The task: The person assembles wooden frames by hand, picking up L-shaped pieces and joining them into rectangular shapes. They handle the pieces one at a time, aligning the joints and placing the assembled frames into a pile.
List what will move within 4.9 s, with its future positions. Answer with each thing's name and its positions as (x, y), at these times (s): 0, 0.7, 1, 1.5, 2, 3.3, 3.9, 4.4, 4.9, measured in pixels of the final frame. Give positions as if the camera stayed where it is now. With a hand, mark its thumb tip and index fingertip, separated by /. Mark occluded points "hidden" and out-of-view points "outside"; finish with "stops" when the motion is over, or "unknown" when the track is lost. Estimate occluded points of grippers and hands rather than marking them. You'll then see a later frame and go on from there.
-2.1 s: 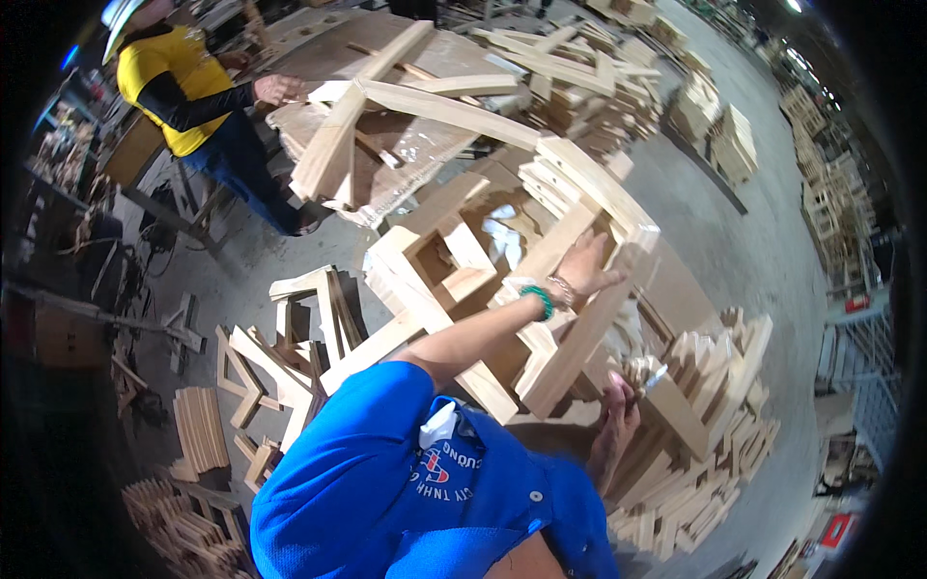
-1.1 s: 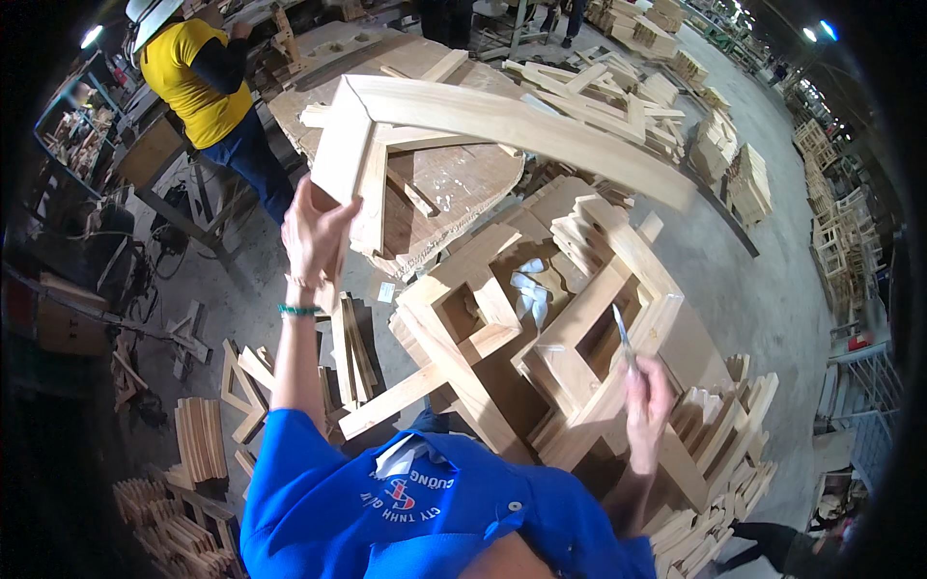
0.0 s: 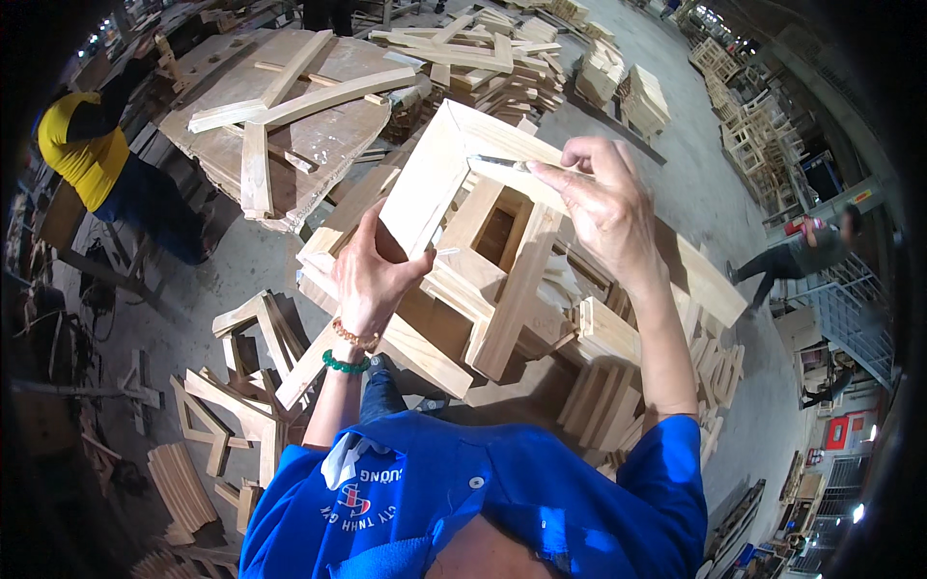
metal putty knife: (519, 165) (601, 210) (580, 188) (579, 252) (547, 307) (586, 326) (582, 323) (565, 300) (556, 282)
L-shaped wooden piece: (507, 148) (438, 88) (439, 93) (437, 100) (426, 107) (461, 217) (470, 217) stops
L-shaped wooden piece: (297, 106) (297, 106) (297, 106) (297, 106) (297, 106) (297, 106) (297, 106) (281, 111) (237, 136)
left hand: (428, 256)/(384, 204) (426, 230)/(498, 259) (426, 246)/(501, 275) (439, 227)/(492, 249) (435, 227)/(433, 231) (500, 284)/(495, 314) (469, 262)/(469, 280) (270, 162)/(236, 168) (256, 161)/(218, 155)
right hand: (569, 187)/(545, 166) (607, 264)/(616, 237) (587, 242)/(595, 211) (583, 263)/(588, 236) (532, 340)/(535, 314) (572, 329)/(559, 360) (566, 334)/(564, 357) (549, 305)/(547, 323) (561, 303)/(559, 302)

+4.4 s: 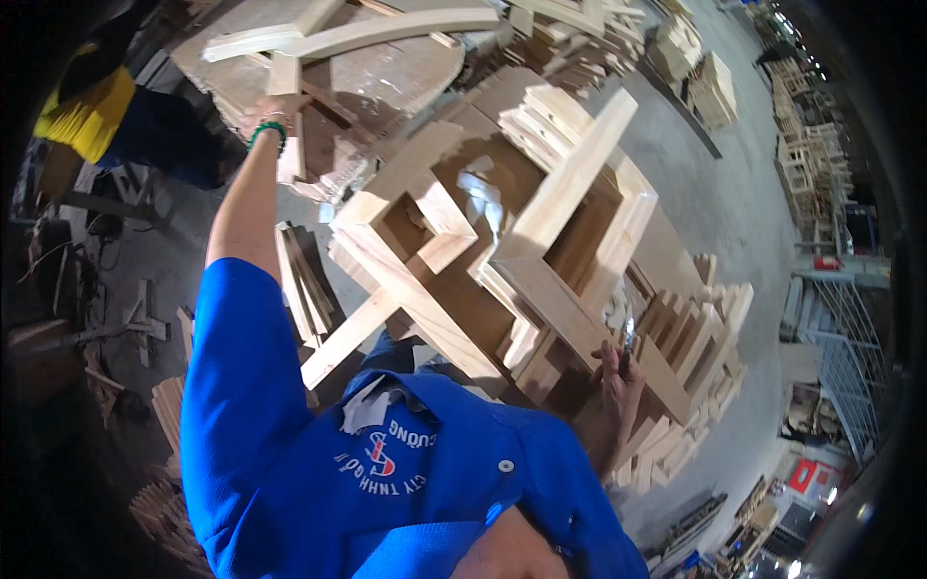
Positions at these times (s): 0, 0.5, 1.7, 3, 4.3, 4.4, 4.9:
metal putty knife: (626, 345) (626, 333) (668, 290) (731, 419) (767, 392) (783, 456) (642, 446)
L-shaped wooden piece: (336, 41) (275, 76) (638, 204) (644, 289) (628, 221) (617, 192) (567, 183)
left hand: (316, 100)/(274, 102) (299, 113)/(248, 102) (526, 335)/(488, 262) (532, 334)/(494, 280) (516, 318)/(521, 277) (495, 302)/(494, 260) (470, 295)/(437, 268)
right hand: (610, 347)/(601, 359) (626, 359)/(622, 352) (717, 321)/(702, 313) (714, 398)/(757, 365) (758, 384)/(819, 323) (733, 473)/(792, 384) (691, 468)/(686, 464)

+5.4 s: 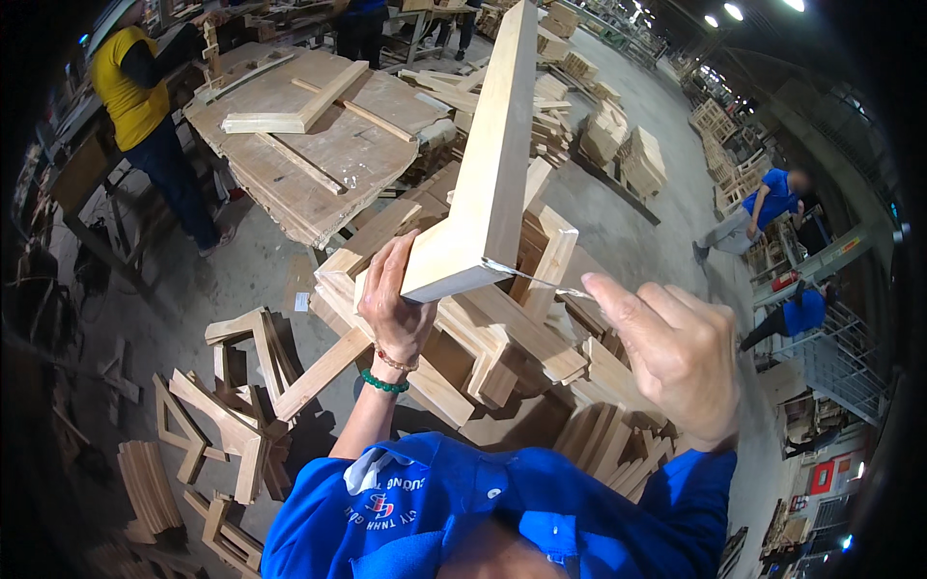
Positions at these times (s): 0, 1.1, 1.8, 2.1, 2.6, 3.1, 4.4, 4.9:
metal putty knife: (562, 288) (698, 301) (697, 329) (707, 317) (730, 310) (720, 288) (676, 328) (638, 319)
L-shaped wooden piece: (490, 188) (540, 217) (578, 239) (576, 222) (587, 236) (585, 212) (164, 180) (146, 137)
left hand: (429, 275)/(413, 235) (486, 310)/(487, 294) (491, 333)/(500, 308) (486, 324)/(501, 302) (511, 329)/(502, 308) (510, 319)/(503, 298) (192, 215)/(203, 228) (154, 149)/(162, 160)
right hand: (634, 325)/(601, 277) (680, 303)/(699, 254) (704, 308)/(735, 251) (712, 293)/(746, 229) (714, 264)/(764, 219) (706, 245)/(747, 198) (667, 341)/(669, 330) (627, 331)/(627, 329)

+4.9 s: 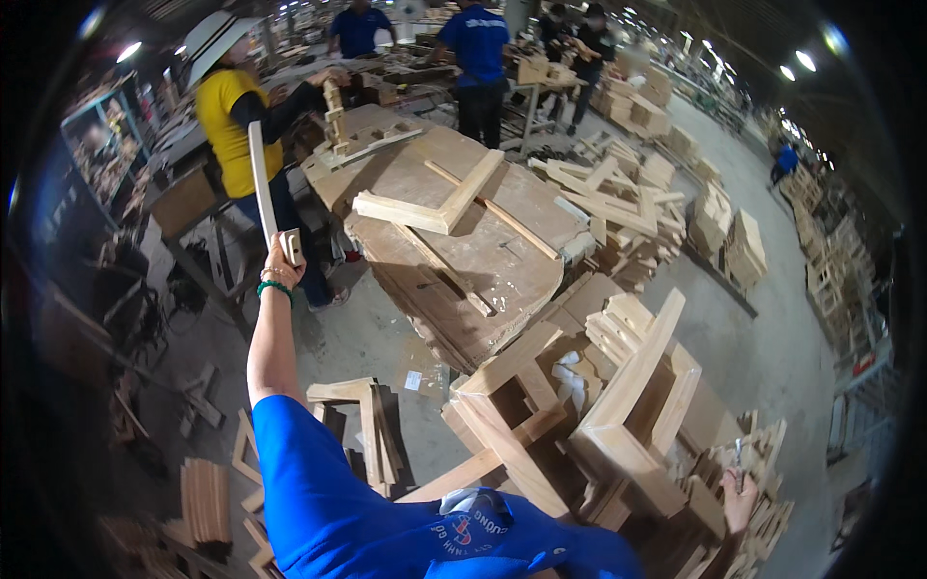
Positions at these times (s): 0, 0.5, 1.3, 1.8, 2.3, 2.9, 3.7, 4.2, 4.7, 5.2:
metal putty knife: (737, 463) (730, 497) (727, 527) (720, 528) (669, 509) outside outside outside outside outside
L-shaped wooden piece: (267, 210) (276, 182) (299, 193) (296, 162) hidden hidden hidden hidden hidden hidden
L-shaped wooden piece: (742, 506) (742, 506) (742, 506) (742, 506) (742, 506) (742, 506) (742, 506) (742, 506) (741, 497) (776, 519)
left hand: (276, 225)/(287, 240) (285, 202)/(292, 220) (303, 202)/(307, 210) (312, 195)/(317, 198) (389, 268)/(404, 274) outside outside/(725, 572) (700, 535)/(726, 505) (694, 512)/(710, 487) (735, 542)/(749, 514)
right hand: (726, 475)/(726, 471) (722, 508)/(720, 508) (716, 523)/(713, 523) (712, 526)/(713, 524) (661, 519)/(657, 517) outside outside outside outside outside

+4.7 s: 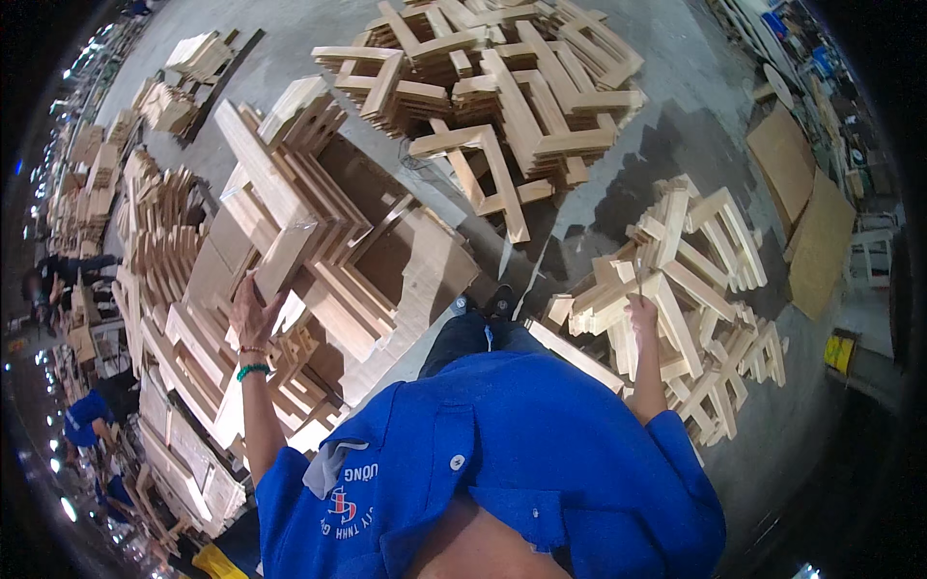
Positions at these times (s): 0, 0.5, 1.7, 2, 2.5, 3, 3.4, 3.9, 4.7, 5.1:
metal putty knife: (639, 287) (641, 289) (478, 193) (465, 180) (470, 173) (491, 183) (462, 155) (437, 170) (527, 145) (579, 203)
L-shaped wooden piece: (280, 188) (276, 137) (473, 187) (467, 177) stops
L-shaped wooden piece: (275, 127) (275, 127) (275, 127) (275, 127) (275, 127) (275, 127) (275, 127) (257, 211) (497, 136) (487, 151)
left hand: (287, 289)/(258, 270) (279, 268)/(249, 240) (550, 291)/(539, 285) (542, 303)/(533, 298) (542, 309)/(535, 305) (522, 261)/(533, 258) (331, 325)/(329, 338) (339, 319)/(329, 318) (532, 214)/(510, 216) (518, 208)/(500, 211)
right hand: (629, 296)/(627, 298) (629, 300)/(626, 300) (471, 205)/(488, 195) (461, 192)/(477, 182) (463, 186)/(481, 176) (488, 189)/(495, 197) (452, 170)/(455, 183) (425, 184)/(420, 189) (514, 160)/(512, 158) (564, 215)/(562, 214)

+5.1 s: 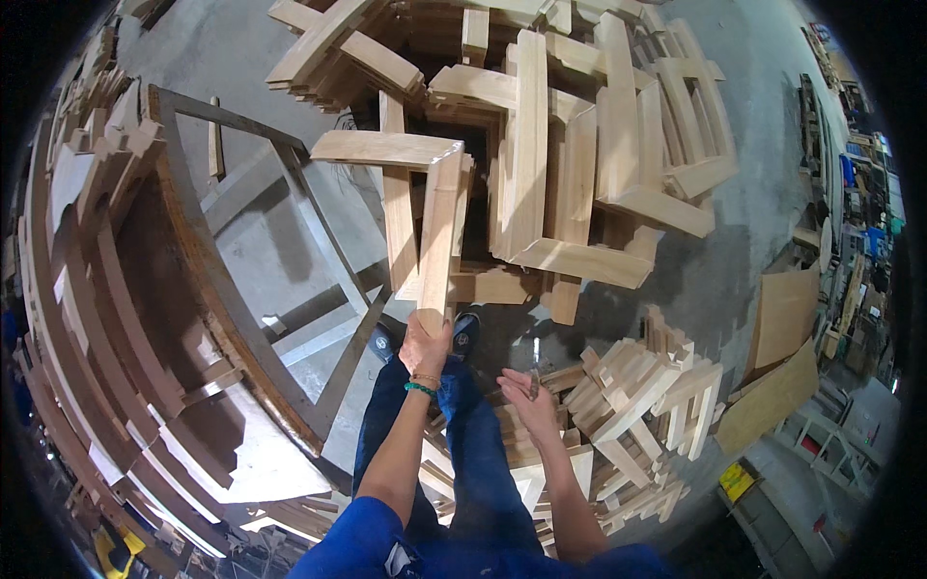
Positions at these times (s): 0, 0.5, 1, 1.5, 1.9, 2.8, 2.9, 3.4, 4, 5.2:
metal putty knife: (535, 371) (537, 374) (541, 343) (691, 508) hidden (501, 425) (494, 417) (504, 340) (498, 353) (504, 367)
L-shaped wooden piece: (65, 340) (65, 340) (65, 340) (65, 354) hidden (380, 323) (380, 324) (385, 261) (394, 233) (388, 246)
L-shaped wooden piece: (59, 283) (59, 283) (59, 283) (59, 283) (59, 283) (59, 283) (59, 283) (59, 283) (59, 283) (70, 369)
left hand: (447, 323)/(419, 312) (455, 320)/(420, 302) (308, 515)/(308, 464) (73, 364)/(70, 343) (83, 428)/(38, 376) (371, 311)/(396, 270) (369, 314)/(389, 278) (372, 235)/(375, 230) (416, 227)/(398, 208) (103, 435)/(113, 395)
right hand: (503, 386)/(503, 369) (508, 383)/(507, 373) (530, 364)/(489, 356) unknown

